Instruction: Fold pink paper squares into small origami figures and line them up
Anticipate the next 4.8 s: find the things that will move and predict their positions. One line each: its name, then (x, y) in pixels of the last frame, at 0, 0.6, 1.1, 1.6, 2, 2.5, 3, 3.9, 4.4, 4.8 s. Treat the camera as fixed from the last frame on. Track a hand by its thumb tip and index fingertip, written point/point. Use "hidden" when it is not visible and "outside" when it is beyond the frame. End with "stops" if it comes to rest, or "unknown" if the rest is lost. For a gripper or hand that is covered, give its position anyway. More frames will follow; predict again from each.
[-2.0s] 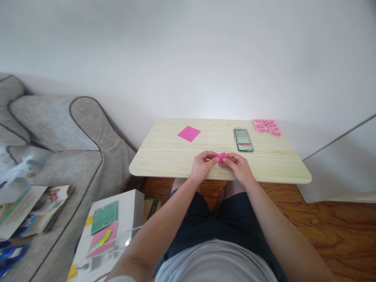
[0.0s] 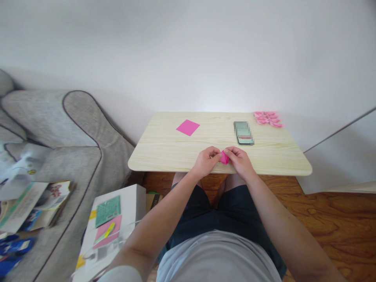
partly folded pink origami paper: (224, 158) (220, 152) (222, 150) (222, 150) (222, 151) (222, 150) (221, 151) (219, 155) stops
left hand: (223, 155)/(222, 156) (218, 153)/(216, 148) (221, 157)/(222, 155) (222, 158)/(220, 157) (222, 159)/(220, 157) (223, 159)/(222, 158) (221, 158)/(222, 153) (220, 150)/(219, 154) (220, 152)/(220, 156) (222, 153)/(222, 150)

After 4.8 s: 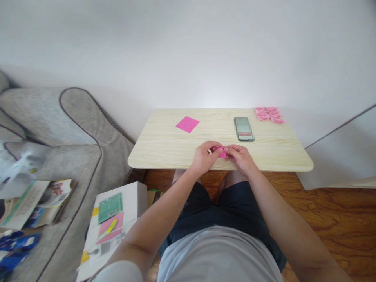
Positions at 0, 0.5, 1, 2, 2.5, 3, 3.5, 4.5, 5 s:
left hand: (221, 150)/(222, 147) (220, 149)/(222, 149) (220, 151)/(222, 151) (218, 150)/(219, 150) (218, 151)/(219, 151) stops

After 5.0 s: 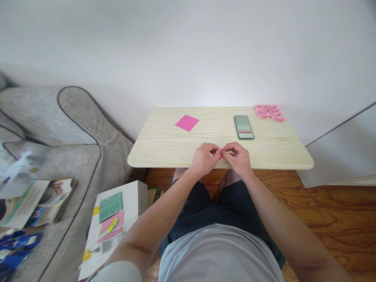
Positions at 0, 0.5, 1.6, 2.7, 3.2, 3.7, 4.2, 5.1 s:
partly folded pink origami paper: (221, 154) (222, 153) (218, 156) (216, 163) stops
left hand: (219, 151)/(220, 153) (220, 152)/(220, 154) (213, 157)/(217, 156) (213, 170)/(217, 164) (212, 169)/(216, 164) (214, 167)/(216, 164) (213, 164)/(213, 164) (212, 162)/(216, 160)
right hand: (222, 152)/(224, 151) (223, 152)/(223, 153) (221, 159)/(219, 158) (219, 174)/(213, 158) (222, 168)/(218, 163) (222, 168)/(218, 163) (220, 164)/(220, 162) (220, 161)/(220, 160)

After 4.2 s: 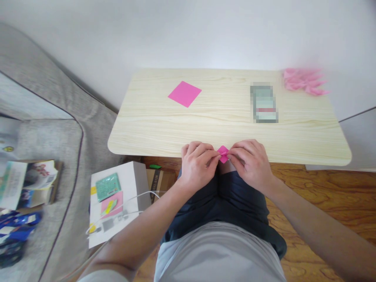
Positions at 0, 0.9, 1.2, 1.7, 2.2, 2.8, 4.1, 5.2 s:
partly folded pink origami paper: (223, 154) (224, 155) (223, 155) (225, 159) (226, 157) (222, 150) (220, 83) (214, 92)
left hand: (220, 156)/(220, 156) (218, 153)/(223, 150) (215, 158)/(223, 152) (223, 160)/(223, 158) (223, 155)/(226, 155) (226, 152)/(222, 148) (217, 82)/(215, 85) (215, 94)/(212, 98)
right hand: (229, 156)/(229, 154) (229, 152)/(229, 150) (231, 158)/(224, 150) (229, 160)/(228, 156) (231, 154)/(230, 152) (230, 151)/(230, 144) (217, 86)/(214, 90) (218, 86)/(215, 102)

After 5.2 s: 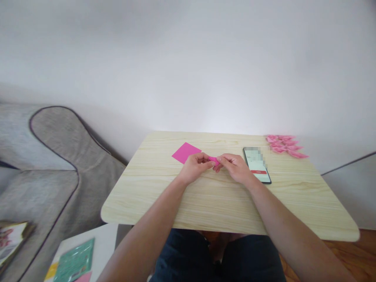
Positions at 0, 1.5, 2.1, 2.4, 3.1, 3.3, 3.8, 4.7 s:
right hand: (217, 158)/(215, 168) (220, 156)/(218, 152) (219, 161)/(217, 154) (218, 161)/(217, 158) (219, 159)/(216, 159) (217, 160)/(215, 158) (219, 163)/(214, 161) (215, 161)/(216, 155)

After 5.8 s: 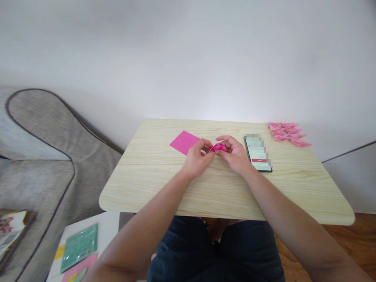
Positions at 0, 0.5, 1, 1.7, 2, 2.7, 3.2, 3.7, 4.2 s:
right hand: (214, 151)/(216, 140) (215, 151)/(216, 142) (216, 152)/(216, 148) (214, 151)/(214, 150) (213, 150)/(216, 152) (214, 149)/(217, 151) (216, 149)/(216, 150) stops

